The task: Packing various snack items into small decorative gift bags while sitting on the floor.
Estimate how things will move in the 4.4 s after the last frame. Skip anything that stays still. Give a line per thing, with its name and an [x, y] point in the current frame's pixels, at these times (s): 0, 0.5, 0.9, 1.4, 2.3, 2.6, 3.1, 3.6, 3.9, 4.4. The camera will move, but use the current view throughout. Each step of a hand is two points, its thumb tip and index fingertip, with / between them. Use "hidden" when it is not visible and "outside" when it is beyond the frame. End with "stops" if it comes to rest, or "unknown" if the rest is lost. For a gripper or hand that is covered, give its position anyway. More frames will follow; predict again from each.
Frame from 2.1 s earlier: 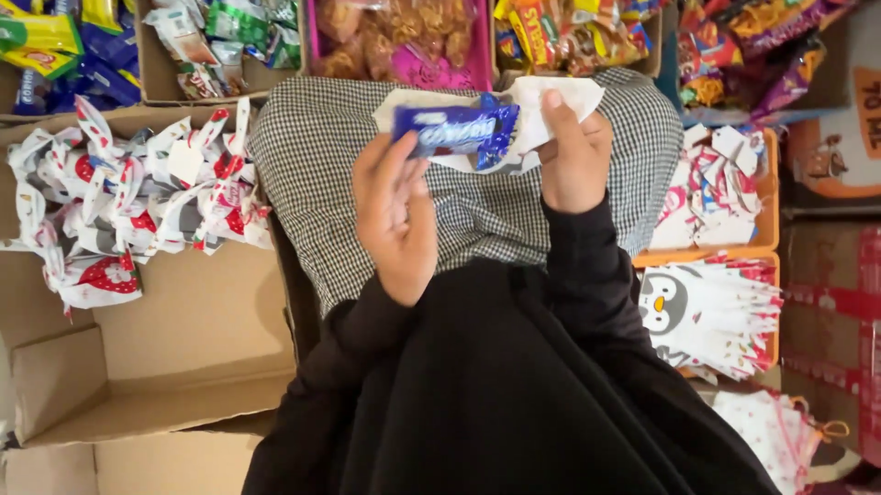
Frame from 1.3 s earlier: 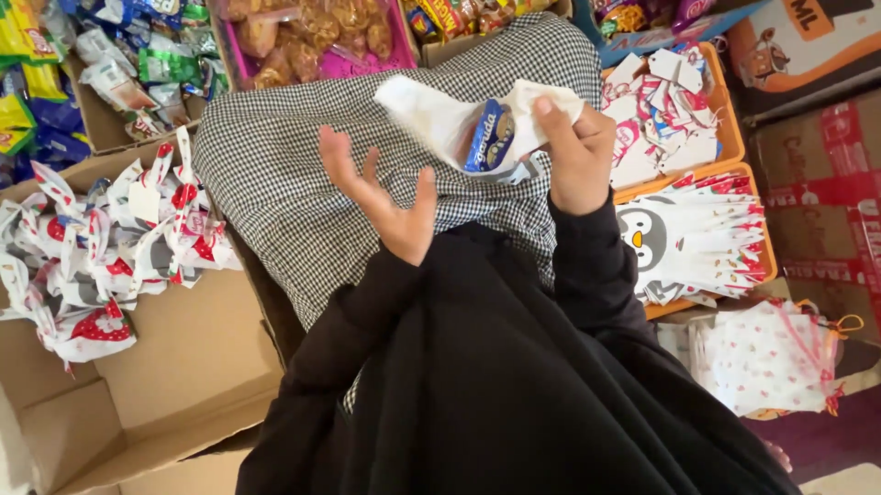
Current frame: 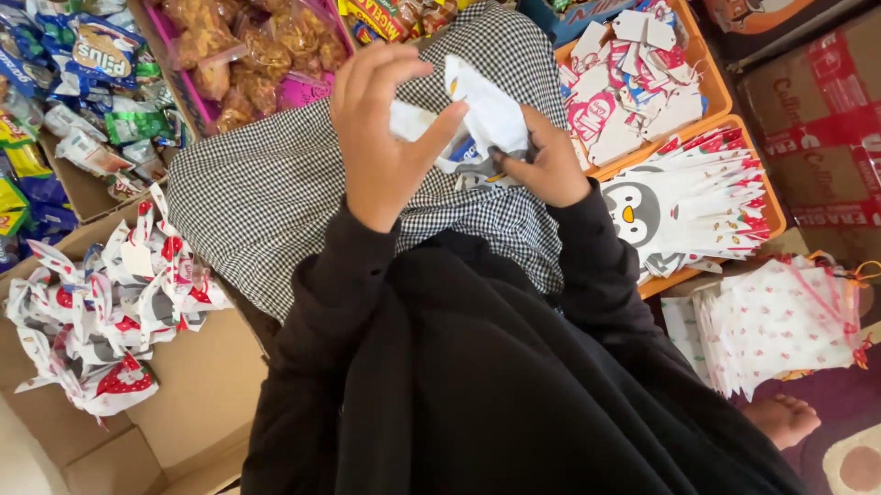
white penguin gift bag: [482, 140] [491, 138] [496, 152] [515, 152] [534, 168] [534, 180] [501, 186] [496, 181] [488, 179] [461, 180]
blue Garuda snack packet: [464, 148] [486, 126] [480, 136] [513, 134] [556, 160] [560, 163] [518, 166] [510, 165] [499, 159] [484, 157]
white paper gift tag: hidden hidden hidden hidden hidden hidden hidden hidden [624, 104] [643, 57]
left hand: [464, 105]/[431, 75] [390, 119]/[321, 46] [487, 155]/[481, 126] [513, 161]/[503, 114] [499, 152]/[495, 179] [488, 146]/[479, 177] [471, 144]/[460, 178] [465, 146]/[449, 181] [446, 141]/[436, 178] [421, 152]/[416, 193]
right hand: [494, 154]/[499, 108] [512, 142]/[513, 96] [530, 108]/[521, 111] [564, 96]/[558, 109] [616, 95]/[600, 90] [651, 95]/[651, 78] [635, 119]/[634, 110] [586, 107]/[589, 110] [636, 101]/[629, 99] [645, 87]/[660, 91]

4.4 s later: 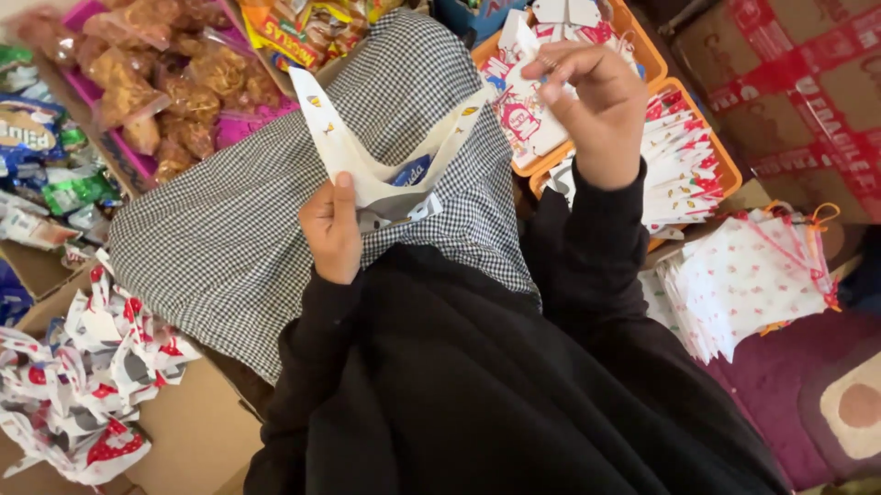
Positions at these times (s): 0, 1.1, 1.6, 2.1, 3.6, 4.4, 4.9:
white penguin gift bag: [391, 199] [326, 228] [322, 253] [356, 221] [377, 233] [321, 300] [276, 277]
blue Garuda snack packet: [410, 172] [365, 194] [362, 207] [384, 178] [403, 210] hidden hidden
white paper gift tag: [530, 52] [397, 165] [396, 198] hidden hidden hidden [341, 157]
left hand: [343, 179]/[349, 220] [406, 183]/[384, 152] [334, 191]/[246, 121] [362, 146]/[357, 153] [397, 187]/[410, 185] [341, 195]/[351, 186] [277, 200]/[288, 210]
right hand: [539, 81]/[555, 83] [401, 175]/[398, 173] [410, 170]/[410, 170] [432, 149]/[433, 111] [433, 165]/[411, 119] [395, 196]/[374, 194] [450, 153]/[431, 163]

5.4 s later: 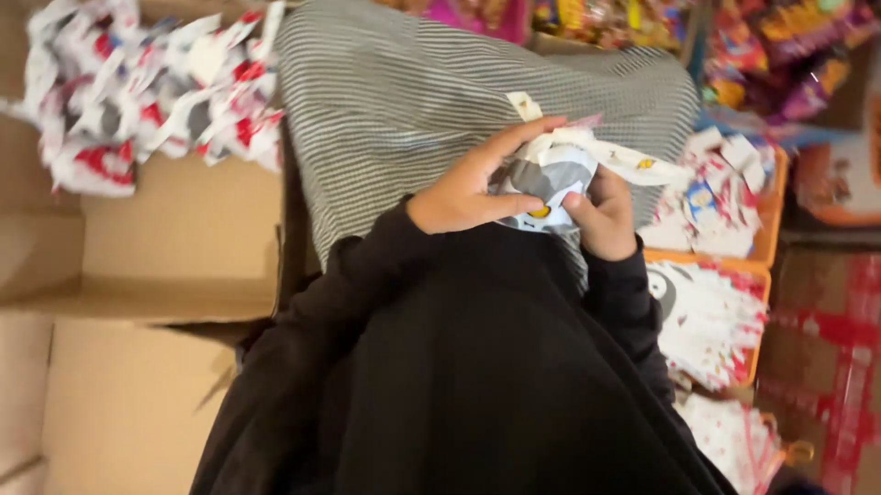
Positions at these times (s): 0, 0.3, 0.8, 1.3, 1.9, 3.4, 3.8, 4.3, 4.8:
white penguin gift bag: [548, 179] [381, 134] [185, 182] [117, 147] [128, 169] stops
white penguin gift bag: [691, 313] [691, 313] hidden hidden hidden [671, 306] [676, 308] [810, 301] [807, 183]
left hand: [545, 206]/[563, 123] [377, 141]/[333, 102] [186, 184]/[154, 184] [138, 175]/[107, 152] [261, 97]/[206, 60] [454, 149]/[452, 117] [452, 146]/[454, 115] [514, 127]/[523, 110] [719, 221]/[741, 187]
right hand: [571, 195]/[562, 158] [550, 147]/[580, 111] [579, 131]/[619, 98] [589, 121]/[626, 89] [584, 132]/[616, 108] [679, 322]/[687, 329] [682, 324]/[688, 329] [815, 300]/[810, 323] [715, 195]/[713, 174]

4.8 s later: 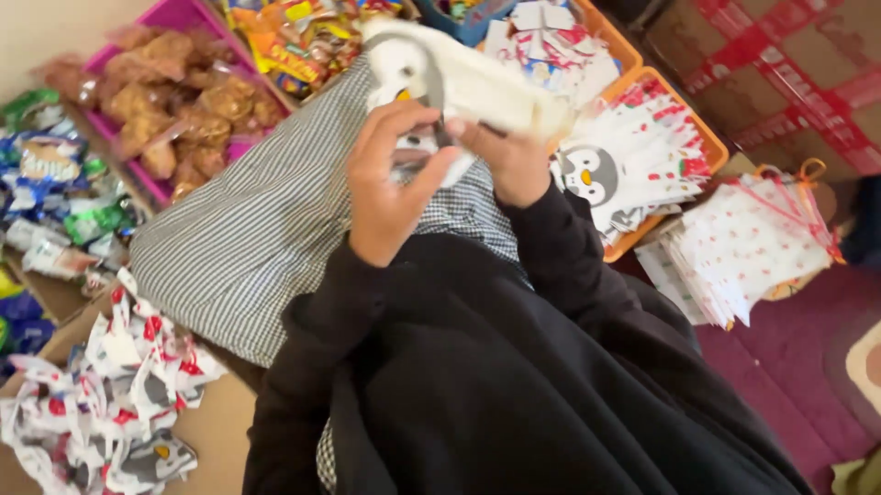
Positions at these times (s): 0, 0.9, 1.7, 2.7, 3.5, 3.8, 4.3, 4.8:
white penguin gift bag: [434, 94] [396, 147] [96, 194] [106, 213] [173, 186] [184, 191] [227, 173] [217, 160]
clear pouch of brown snacks: hidden hidden hidden [247, 114] [319, 163] [324, 156] [308, 111] [251, 160]
left hand: [455, 147]/[437, 116] [363, 195]/[382, 182] [118, 183]/[46, 197] [136, 178]/[55, 215] [193, 207]/[87, 183] [207, 200]/[133, 193] [245, 188]/[170, 157] [287, 182]/[266, 164]
right hand: [451, 123]/[441, 106] [401, 152]/[408, 159] [274, 126]/[277, 117] [266, 112]/[255, 93] [314, 164]/[312, 142] [333, 169]/[314, 134] [310, 105]/[289, 81] [251, 176]/[245, 130]

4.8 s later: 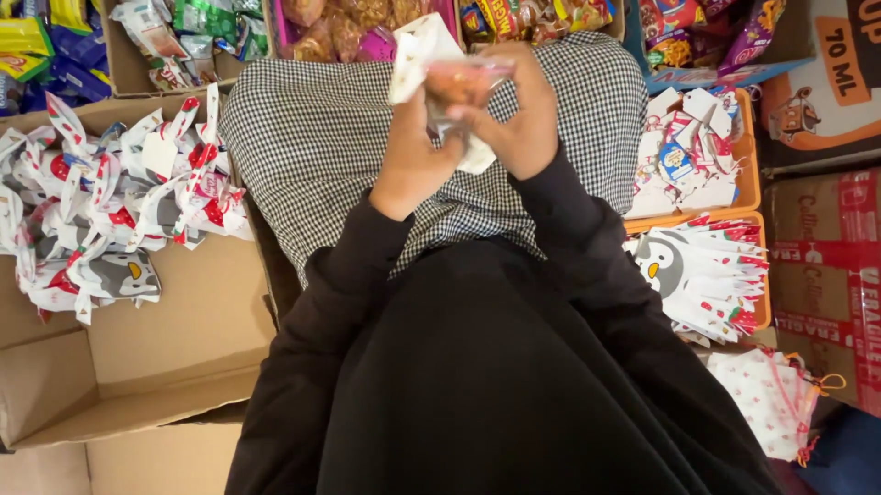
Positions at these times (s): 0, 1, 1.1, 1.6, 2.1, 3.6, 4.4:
white penguin gift bag: [424, 66] [471, 66] [477, 65] [462, 64] [418, 30] [330, 23] [296, 35]
clear pouch of brown snacks: [461, 91] [471, 43] [463, 44] [426, 44] [394, 44] [334, 26] [290, 63]
left hand: [464, 127]/[465, 101] [446, 37]/[444, 41] [449, 40]/[445, 55] [472, 51]/[479, 24] [371, 42]/[383, 45] [201, 67]/[191, 71] [240, 103]/[223, 64]
right hand: [449, 104]/[478, 61] [529, 77]/[515, 65] [529, 53]/[535, 31] [432, 55]/outside outside outside/[381, 18] [300, 9]/[309, 32]

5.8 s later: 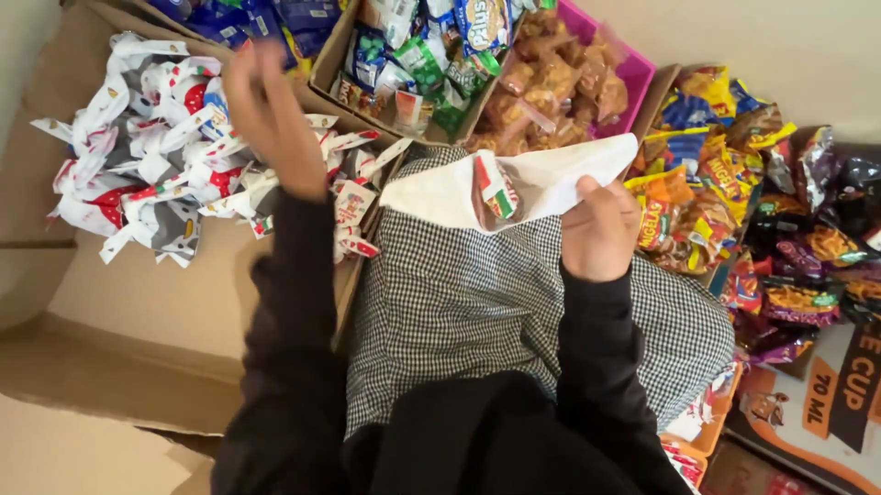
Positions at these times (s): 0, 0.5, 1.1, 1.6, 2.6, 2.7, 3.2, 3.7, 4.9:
white penguin gift bag: [507, 190] [537, 186] [574, 226] [643, 307] [723, 432] [724, 436] [738, 462] [716, 443] [653, 389]
clear pouch of brown snacks: [485, 206] [510, 198] [552, 237] hidden hidden hidden [718, 446] [706, 433] [668, 363]
white, green and red snack packet: [497, 188] [523, 181] [571, 226] [612, 325] [705, 415] [709, 420] [727, 455] [717, 442] [675, 367]
dark blue wrapped snack bar: hidden [280, 22] [428, 166] [656, 366] [718, 425] [722, 429] [743, 458] [729, 448] [688, 365]
left hand: [267, 57]/[273, 48] [300, 24]/[291, 27] [401, 173]/[388, 170] [615, 371]/[644, 386] [667, 471]/[669, 453] [666, 470]/[673, 464] outside/[759, 449] [643, 376]/[641, 341] [646, 360]/[632, 351]
right hand: [585, 181]/[578, 161] [597, 194]/[593, 175] [630, 222]/[629, 214] [681, 304]/[677, 297] [764, 465]/[744, 489] [760, 466]/[734, 483] [777, 489]/[751, 485] [780, 491]/[786, 485] [704, 328]/[731, 321]

